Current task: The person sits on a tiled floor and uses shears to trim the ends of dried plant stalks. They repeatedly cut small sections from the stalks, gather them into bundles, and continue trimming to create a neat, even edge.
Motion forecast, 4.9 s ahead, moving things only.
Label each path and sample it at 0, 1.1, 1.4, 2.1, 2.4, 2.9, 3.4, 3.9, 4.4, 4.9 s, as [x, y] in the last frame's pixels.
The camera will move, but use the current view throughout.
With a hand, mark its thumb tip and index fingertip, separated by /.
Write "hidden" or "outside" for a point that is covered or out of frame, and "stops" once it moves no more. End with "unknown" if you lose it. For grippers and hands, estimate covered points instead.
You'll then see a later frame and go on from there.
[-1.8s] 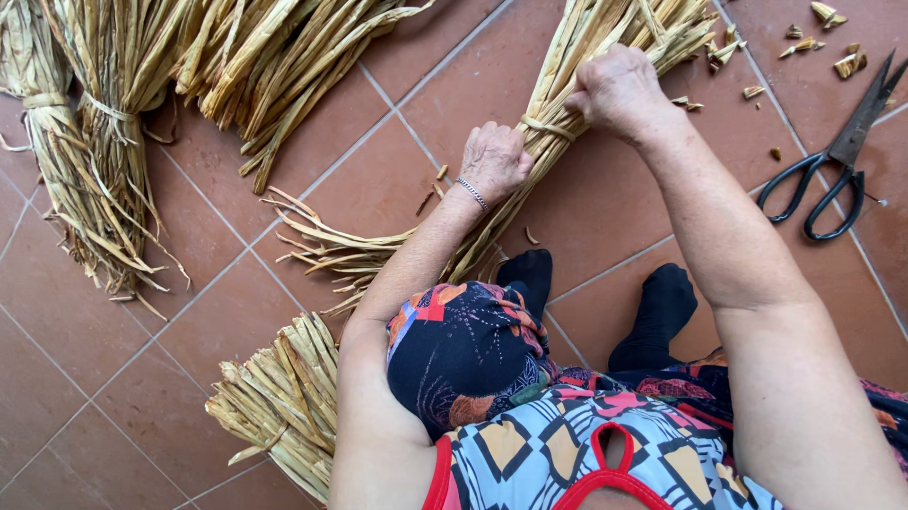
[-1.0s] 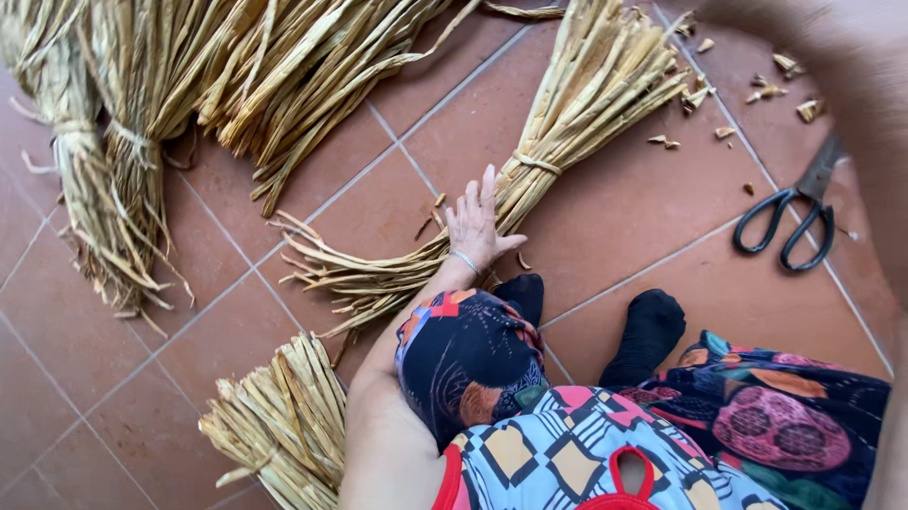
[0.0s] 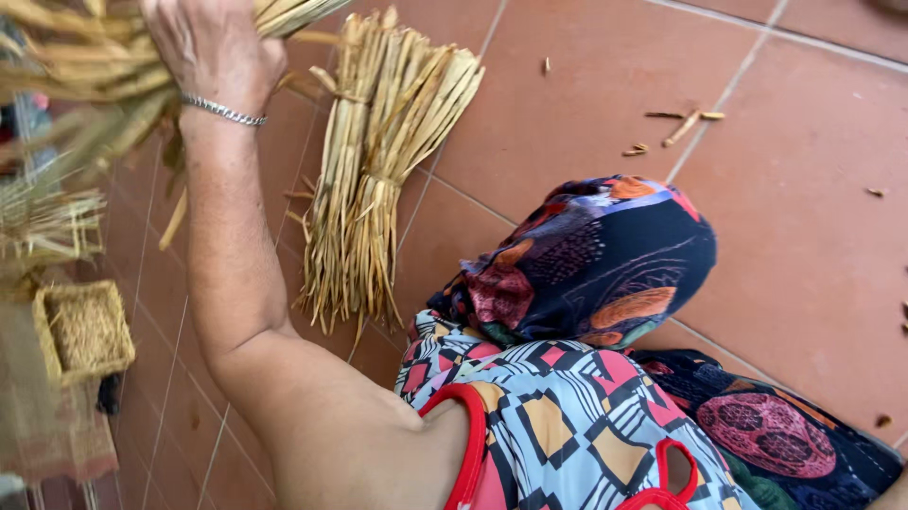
large bunch of loose dried stalks: outside outside outside outside [860, 20] [860, 20] [840, 42] [858, 33] [842, 40] [855, 44]
small bunch of loose dried stalks: hidden hidden hidden outside outside outside outside outside outside [805, 7]
left hand: [248, 29]/[251, 16] [487, 107]/[487, 58] outside [704, 85]/[739, 17] [747, 53]/outside outside outside [785, 47]/[752, 38] outside [737, 21]/outside
right hand: [775, 77]/[795, 65] outside outside outside outside outside [785, 112]/[770, 117] [792, 92]/[771, 99] [760, 118]/[750, 134] [776, 114]/[763, 124]

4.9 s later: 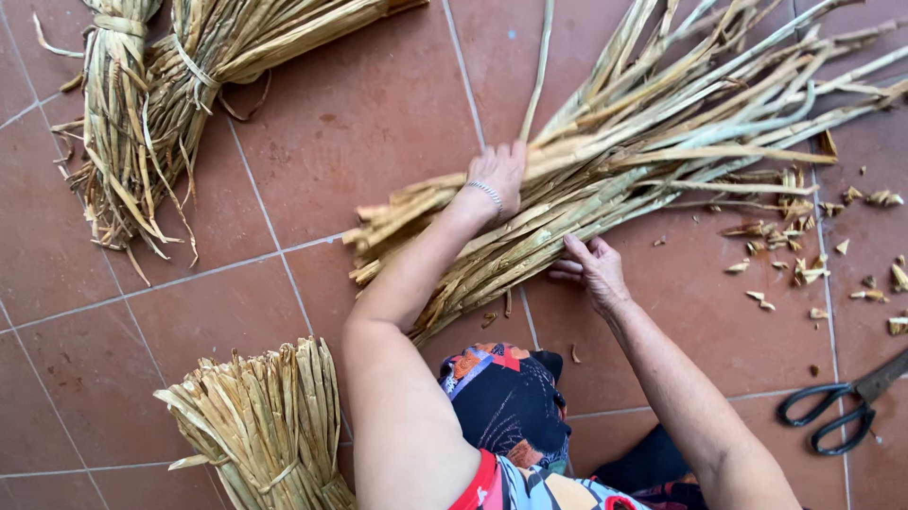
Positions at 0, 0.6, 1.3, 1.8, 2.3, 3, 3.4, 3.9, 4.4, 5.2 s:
large bunch of loose dried stalks: [589, 184] [591, 212] [620, 234] [628, 149] [409, 115] [498, 205] [517, 182] [519, 194] [522, 221] [580, 238]
left hand: [507, 178]/[510, 140] [548, 256]/[546, 238] [643, 212]/[639, 171] [605, 156]/[603, 99] [505, 130]/[519, 85] [522, 264]/[551, 270] [411, 122]/[471, 116] [560, 143]/[527, 108] [540, 197]/[541, 170] [619, 198]/[621, 159]
right hand: [570, 238]/[567, 242] [567, 241]/[554, 228] [677, 173]/[684, 128] [624, 164]/[617, 149] [439, 102]/[448, 86] [484, 228]/[482, 212] [581, 223]/[580, 237] [582, 199]/[582, 199] [545, 215]/[535, 193] [610, 225]/[603, 210]

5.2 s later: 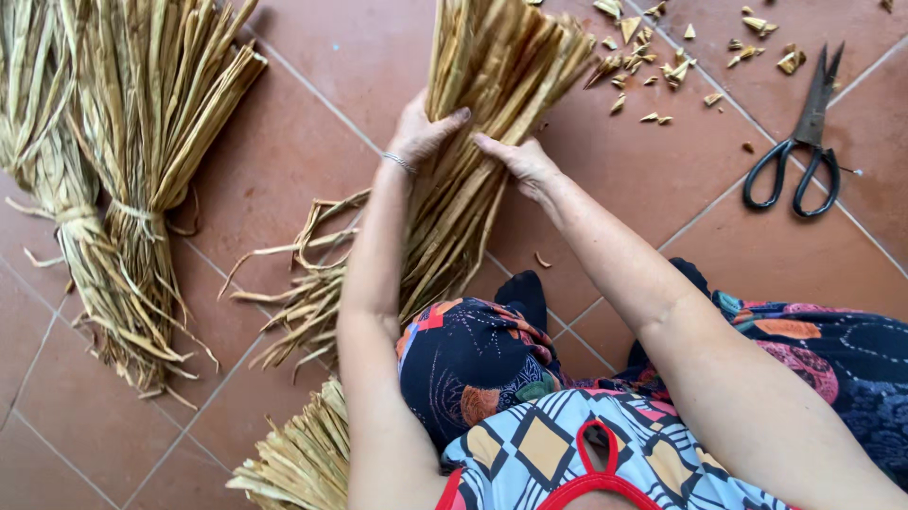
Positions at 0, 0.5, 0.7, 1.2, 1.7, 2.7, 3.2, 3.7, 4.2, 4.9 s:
black-handled shears: [806, 137] [806, 137] [806, 137] [806, 137] [858, 133] [775, 135] [763, 141] [767, 134] [753, 137] [787, 133]
large bunch of loose dried stalks: [461, 170] [485, 154] [499, 151] stops
dried stalk: hidden hidden hidden [633, 147] [597, 102] [656, 145] [655, 148] hidden hidden hidden
dried stalk: hidden hidden hidden hidden hidden [616, 108] [616, 108] [591, 108] [627, 171] [620, 191]
left hand: [470, 116]/[456, 82] [478, 83]/[446, 26] [536, 103]/[527, 77] [644, 144]/[635, 142] [608, 105]/[604, 95] [677, 115]/[674, 121] [672, 122]/[668, 127] [600, 104]/[590, 94] [642, 129]/[641, 131] [635, 161]/[626, 147]
right hand: [479, 143]/[479, 133] [589, 145]/[624, 166] [658, 172]/[670, 167] [789, 175]/[824, 167] [763, 188]/[809, 166] [712, 175]/[687, 157] [691, 173]/[686, 168] [700, 172]/[687, 169] [696, 173]/[674, 159] [713, 162]/[693, 167]

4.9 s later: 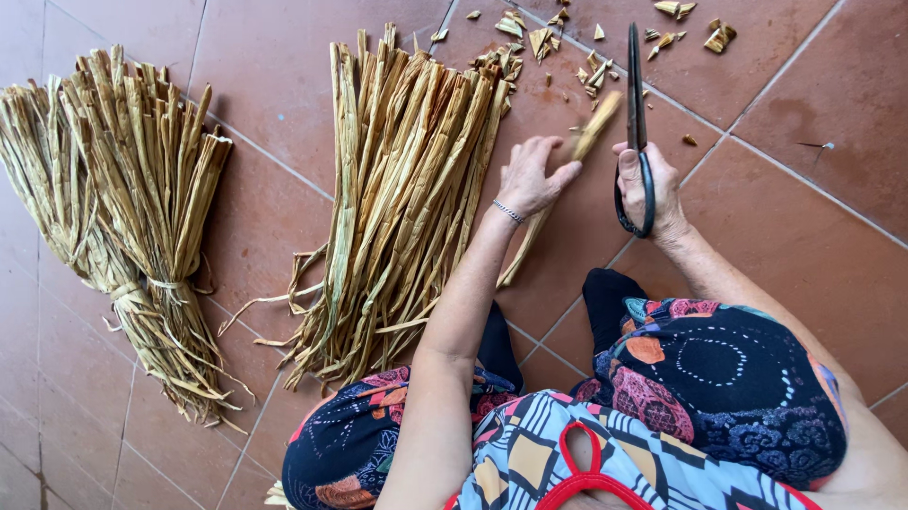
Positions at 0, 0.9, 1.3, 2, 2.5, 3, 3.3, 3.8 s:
black-handled shears: [637, 142] [594, 159] [604, 154] [580, 172] [584, 164] [575, 165] [585, 161] [601, 144]
dried stalk: [553, 191] [569, 161] [569, 161] hidden hidden hidden hidden hidden
dried stalk: hidden hidden hidden [494, 145] [511, 189] hidden hidden hidden
dried stalk: hidden hidden hidden hidden hidden [529, 140] [543, 140] [543, 154]
left hand: [562, 157]/[551, 142] [556, 154]/[546, 150] [562, 167]/[549, 159] [494, 155]/[488, 153] [472, 132]/[457, 125] [532, 141]/[530, 141] [545, 148]/[543, 148] [544, 161]/[535, 159]
right hand: [620, 154]/[614, 156] [583, 177]/[589, 155] [593, 165]/[593, 163] [575, 184]/[572, 184] [581, 175]/[573, 175] [572, 182]/[574, 157] [574, 177]/[579, 158] [586, 160]/[592, 152]

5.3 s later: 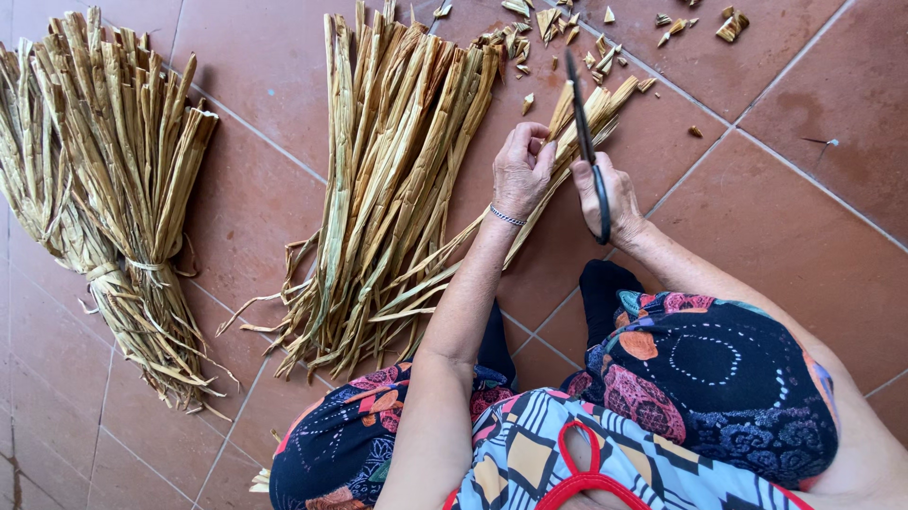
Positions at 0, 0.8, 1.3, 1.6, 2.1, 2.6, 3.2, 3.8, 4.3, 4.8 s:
black-handled shears: [589, 156] [580, 153] [577, 147] [579, 150] [604, 136] [578, 169] [591, 144] [623, 125] [570, 158] [574, 152]
dried stalk: hidden [500, 106] [537, 125] [545, 127] [539, 149] hidden hidden hidden hidden hidden
dried stalk: hidden hidden hidden hidden hidden [472, 127] [532, 136] [540, 141] hidden hidden
dried stalk: hidden hidden hidden hidden hidden hidden hidden hidden [474, 126] [535, 139]
left hand: [551, 144]/[544, 133] [497, 118]/[489, 117] [533, 132]/[529, 129] [540, 136]/[536, 134] [525, 138]/[525, 136] [474, 128]/[471, 127] [528, 145]/[523, 141] [535, 146]/[524, 148] [470, 126]/[469, 125] [531, 139]/[534, 135]
right hand: [577, 161]/[583, 165] [575, 167]/[573, 156] [572, 160]/[574, 144] [568, 162]/[575, 158] [594, 146]/[581, 150] [582, 168]/[563, 185] [593, 152]/[575, 157] [615, 129]/[599, 139] [563, 167]/[559, 168] [567, 166]/[567, 156]

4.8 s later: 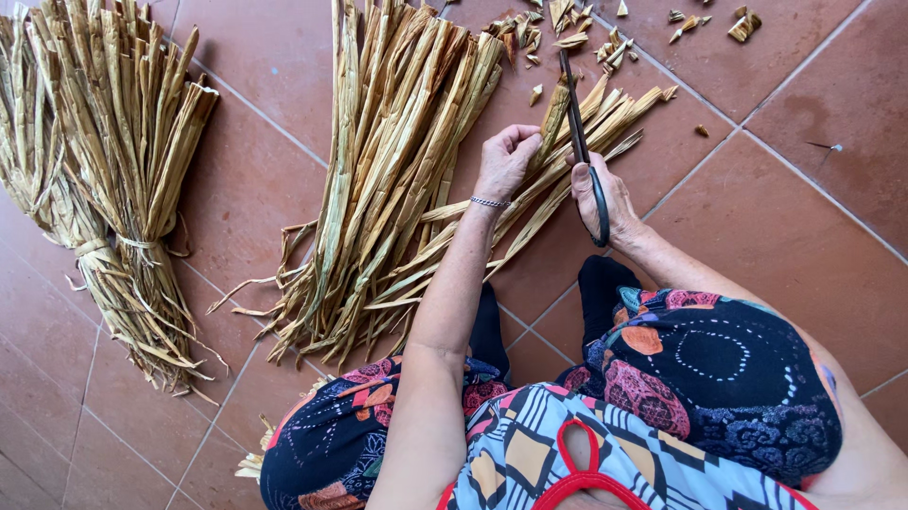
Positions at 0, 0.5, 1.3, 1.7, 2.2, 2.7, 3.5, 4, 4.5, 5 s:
black-handled shears: [582, 153] [605, 136] [576, 144] [578, 142] [595, 135] [590, 138] [582, 140] [594, 132] [587, 146] [577, 144]
dried stalk: hidden hidden hidden hidden hidden [463, 108] [534, 123] [542, 129] [529, 125] [539, 123]
left hand: [538, 138]/[540, 135] [531, 130]/[528, 127] [525, 128]/[532, 124] [538, 133]/[542, 131] [529, 135]/[529, 132] [481, 110]/[467, 100] [535, 129]/[526, 126] [544, 132]/[534, 133] [531, 118]/[531, 114] [539, 123]/[538, 121]
right hand: [575, 165]/[574, 157] [596, 149]/[584, 149] [573, 157]/[566, 147] [570, 153]/[574, 146] [586, 141]/[580, 148] [592, 144]/[570, 153] [576, 150]/[576, 138] [590, 140]/[579, 149] [580, 157]/[575, 148] [571, 160]/[574, 149]

